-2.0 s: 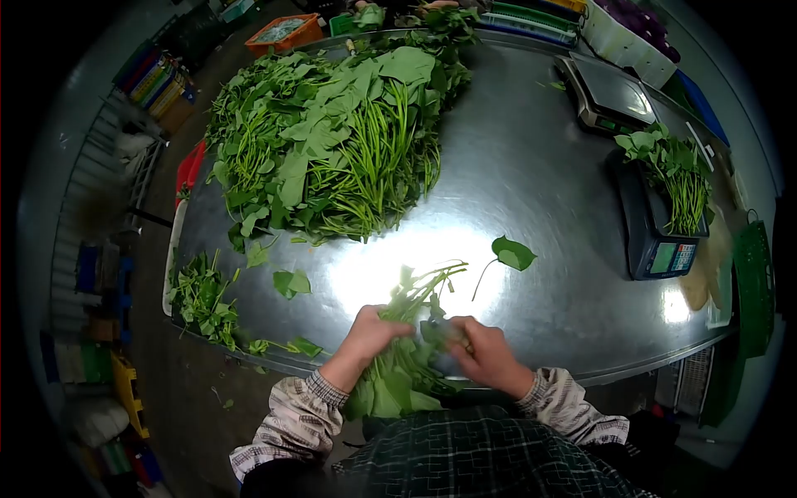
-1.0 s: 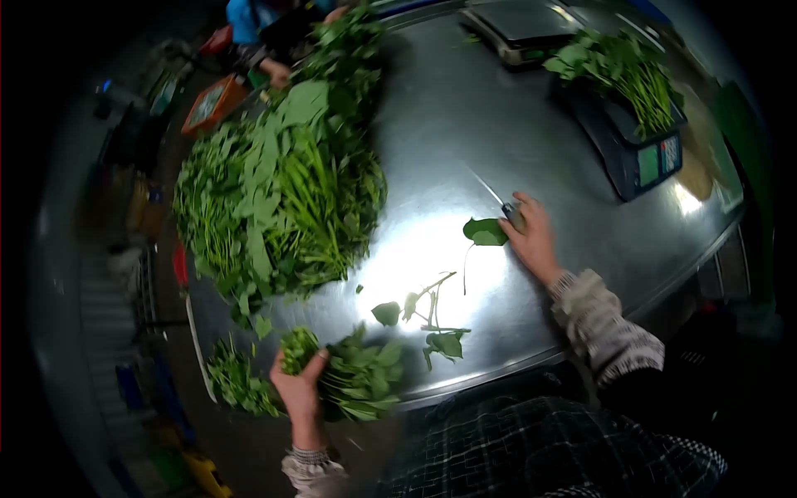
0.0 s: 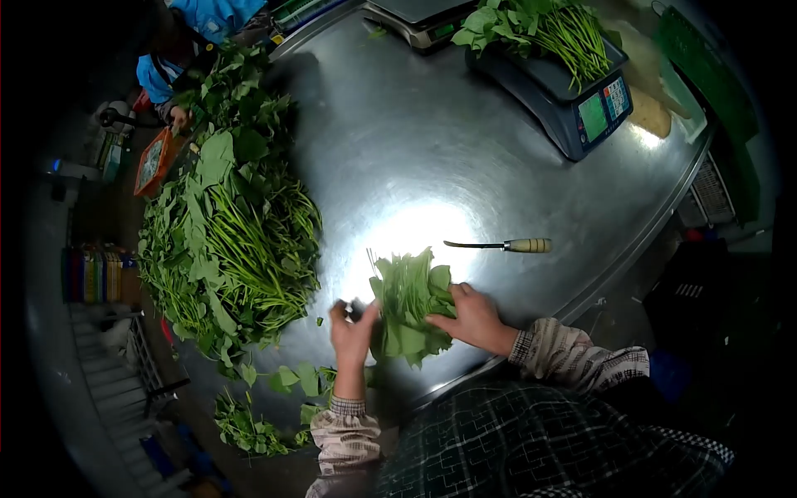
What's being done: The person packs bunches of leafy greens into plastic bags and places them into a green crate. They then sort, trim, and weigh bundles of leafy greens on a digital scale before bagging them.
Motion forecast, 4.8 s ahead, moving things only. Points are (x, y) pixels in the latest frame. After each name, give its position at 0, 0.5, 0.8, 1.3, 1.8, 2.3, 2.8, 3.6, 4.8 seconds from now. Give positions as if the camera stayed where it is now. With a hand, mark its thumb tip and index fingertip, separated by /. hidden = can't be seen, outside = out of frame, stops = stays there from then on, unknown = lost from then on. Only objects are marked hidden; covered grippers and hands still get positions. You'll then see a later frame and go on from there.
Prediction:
small bunch of leafy greens: (408, 305) (407, 303) (365, 324) (350, 338) (311, 383) (320, 406) (377, 409) (393, 422) (420, 443)
curved knife with wooden handle: (508, 245) (508, 245) (507, 282) (497, 345) (486, 357) stops
left hand: (382, 302)/(354, 302) (419, 330)/(374, 311) (353, 354)/(336, 330) (336, 364)/(314, 350) (314, 411)/(290, 398) (323, 431)/(281, 420) (353, 437)/(330, 419) (380, 447)/(350, 434) (450, 449)/(425, 423)
right hand: (431, 318)/(445, 296) (469, 321)/(473, 305) (524, 305)/(526, 289) (535, 339)/(532, 319) (394, 327)/(377, 295) (335, 365)/(316, 352) (436, 374)/(411, 331) (459, 345)/(450, 337) (445, 368)/(427, 361)

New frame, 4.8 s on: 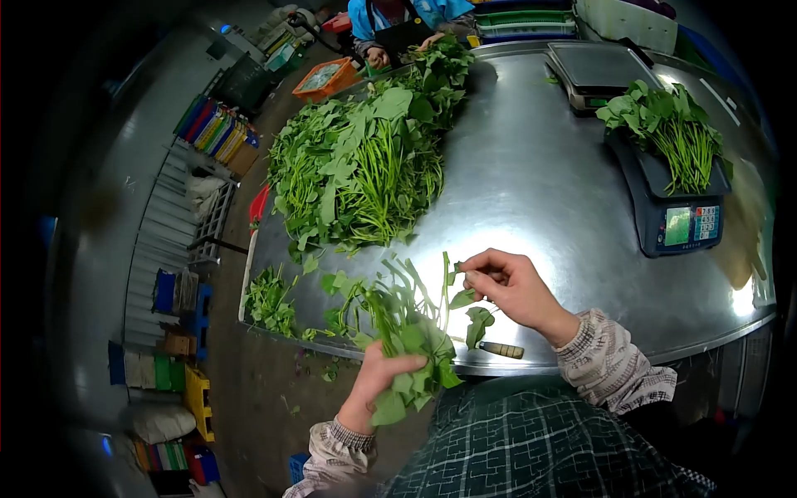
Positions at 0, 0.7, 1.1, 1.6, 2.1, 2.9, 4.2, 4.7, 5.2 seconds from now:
small bunch of leafy greens: (408, 342) (422, 345) (420, 337) (374, 345) (455, 340) (560, 230) (494, 298) (550, 266) (635, 249)
left hand: (424, 359)/(422, 334) (435, 362)/(430, 334) (434, 355)/(421, 327) (388, 367)/(387, 339) (425, 366)/(440, 333) (413, 291)/(403, 280) (510, 329)/(518, 326) (563, 301)/(573, 308) (643, 281)/(648, 298)
right hand: (465, 282)/(457, 277) (458, 292)/(456, 298) (445, 313)/(439, 307) (497, 260)/(487, 227) (446, 273)/(433, 270) (546, 255)/(532, 241) (510, 335)/(513, 328) (564, 317)/(563, 312) (653, 293)/(649, 294)

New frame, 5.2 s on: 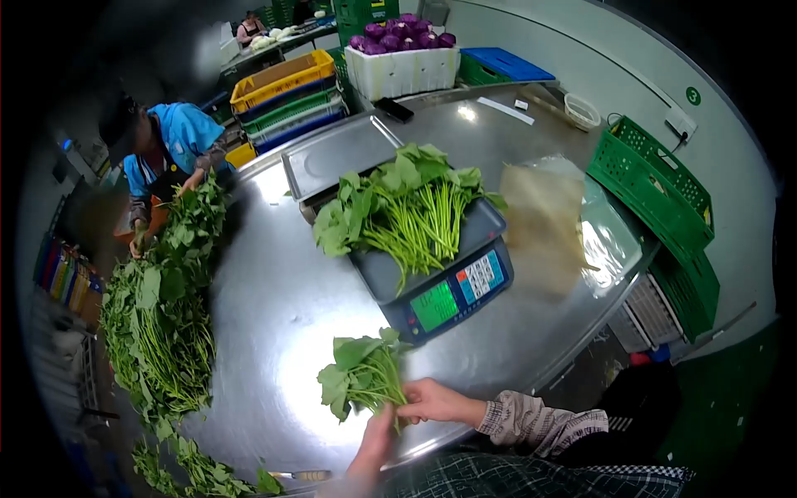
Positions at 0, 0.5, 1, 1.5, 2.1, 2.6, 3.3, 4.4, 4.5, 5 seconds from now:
small bunch of leafy greens: (365, 373) (340, 340) (308, 382) (300, 367) (374, 345) (383, 330) (437, 197) (418, 198) (413, 200) hidden
tan translucent wrapping sheet: (543, 228) (543, 228) (543, 228) (541, 225) (564, 267) stops
left hand: (386, 400)/(408, 404) (361, 380)/(370, 372) (352, 390)/(367, 382) (356, 377)/(362, 362) (407, 368)/(418, 349) (434, 355)/(433, 336) (446, 225)/(437, 229) (428, 215)/(424, 222) (426, 218)/(426, 224) (427, 227)/(427, 229)
right hand: (396, 410)/(398, 408) (401, 353)/(400, 354) (423, 245)/(434, 244) (493, 279)/(502, 250) (433, 388)/(432, 378) (437, 369)/(430, 356) (446, 240)/(451, 246) (448, 216)/(449, 217) (435, 215)/(439, 219) (427, 219)/(436, 220)

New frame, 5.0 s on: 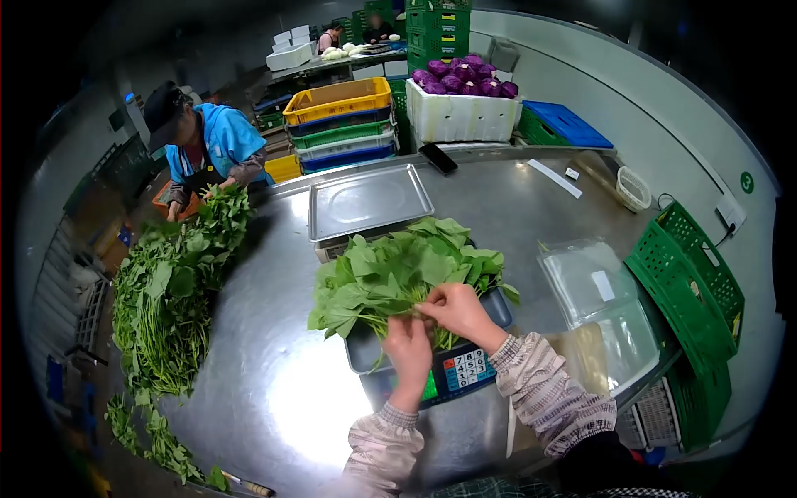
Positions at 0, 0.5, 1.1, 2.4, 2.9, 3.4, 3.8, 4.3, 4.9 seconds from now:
large bunch of leafy greens: (405, 276) (405, 276) (405, 276) (552, 376) (578, 357) (569, 364) (568, 360) (579, 349) (567, 375)
tan translucent wrapping sheet: (575, 361) (575, 361) (556, 367) (575, 316) (575, 316) (575, 316) (575, 316) (575, 316) (564, 350)
single leafy stem: hidden hidden hidden hidden hidden hidden (519, 318) (474, 247) (474, 247)
small leaf with thin stalk: hidden (425, 424) (261, 414) stops
left hand: (417, 314)/(416, 316) (404, 424)/(403, 413) (342, 407)/(326, 401) (536, 359)/(542, 340) (560, 345)/(547, 328) (561, 378)/(552, 355) (559, 382)/(555, 366) (561, 361)/(554, 347) (520, 364)/(525, 377)
right hand: (419, 306)/(431, 307) (432, 306)/(439, 303) (593, 369)/(604, 357) (577, 344)/(565, 333) (583, 309)/(580, 305) (545, 312)/(550, 311) (545, 269)/(543, 279) (556, 293)/(554, 294) (596, 334)/(581, 340)

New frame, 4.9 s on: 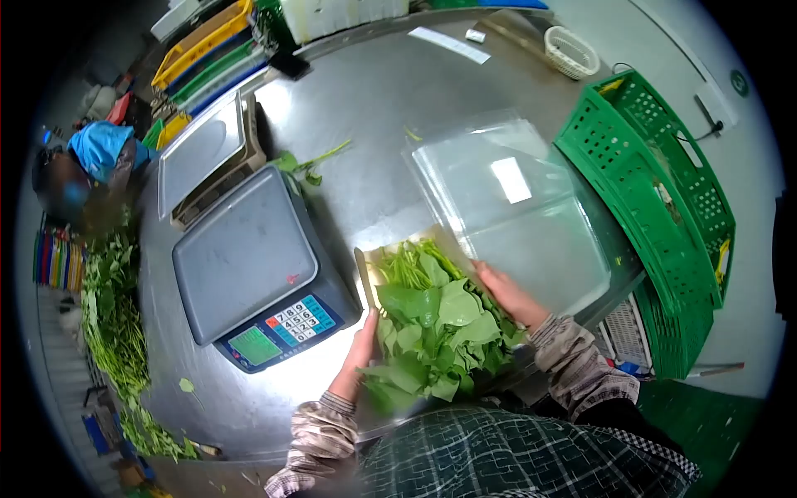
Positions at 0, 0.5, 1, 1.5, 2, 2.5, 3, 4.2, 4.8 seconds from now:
large bunch of leafy greens: (436, 324) (477, 351) (571, 368) (574, 344) (567, 349) (562, 369) (560, 369) (560, 394) (562, 394)
tan translucent wrapping sheet: (423, 293) (450, 318) (568, 356) (572, 332) (567, 340) (554, 359) (552, 360) (557, 387) (565, 389)
single leafy stem: (305, 164) (305, 164) (305, 164) (297, 162) (346, 195) (259, 346) (173, 360) (204, 299) (205, 296)
left hand: (370, 308)/(392, 318) (484, 343)/(455, 317) (397, 199)/(388, 198) (325, 157)/(325, 158) (387, 166)/(384, 165) (209, 326)/(213, 318) (177, 365)/(171, 356) (275, 318)/(266, 309) (451, 366)/(454, 348)
right hand: (481, 265)/(470, 266) (455, 339)/(480, 274) (576, 370)/(607, 335) (578, 364)/(604, 332) (572, 362)/(599, 326) (575, 355)/(598, 322) (575, 360)/(597, 328) (567, 395)/(602, 358) (566, 396)/(602, 362)

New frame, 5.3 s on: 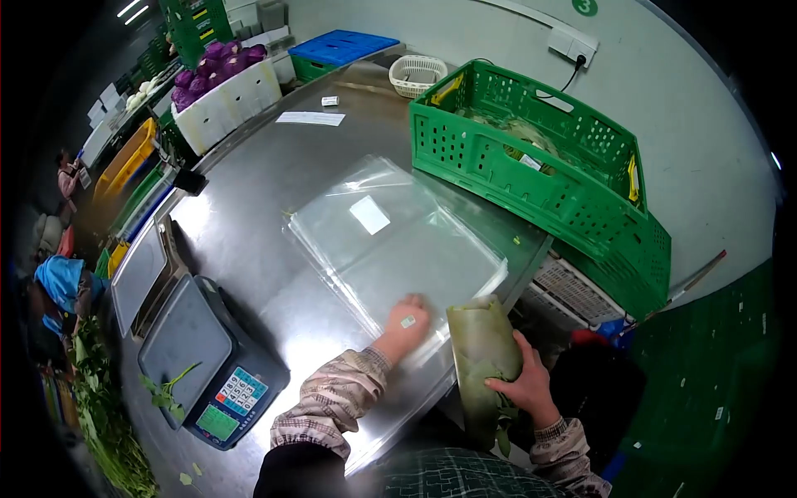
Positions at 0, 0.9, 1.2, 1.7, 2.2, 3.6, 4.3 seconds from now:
large bunch of leafy greens: (488, 376) (479, 376) (437, 393) (373, 419) (370, 419) (258, 447) (278, 420)
tan translucent wrapping sheet: (483, 364) (468, 363) (424, 383) (358, 414) (354, 410) (250, 473) (292, 398)
clear plastic bag with white label: (396, 253) (352, 260) (329, 289) (334, 310) (340, 362) (283, 394) (308, 390)
left hand: (420, 323)/(418, 311) (350, 309)/(353, 304) (367, 360)/(370, 354) (329, 404)/(311, 393) (319, 431)/(313, 423) (201, 438)/(191, 411) (274, 461)/(271, 468)
right hand: (490, 383)/(519, 332) (470, 368)/(498, 321) (424, 390)/(443, 328) (367, 403)/(376, 350) (380, 379)/(375, 364) (257, 439)/(216, 430) (282, 444)/(287, 433)

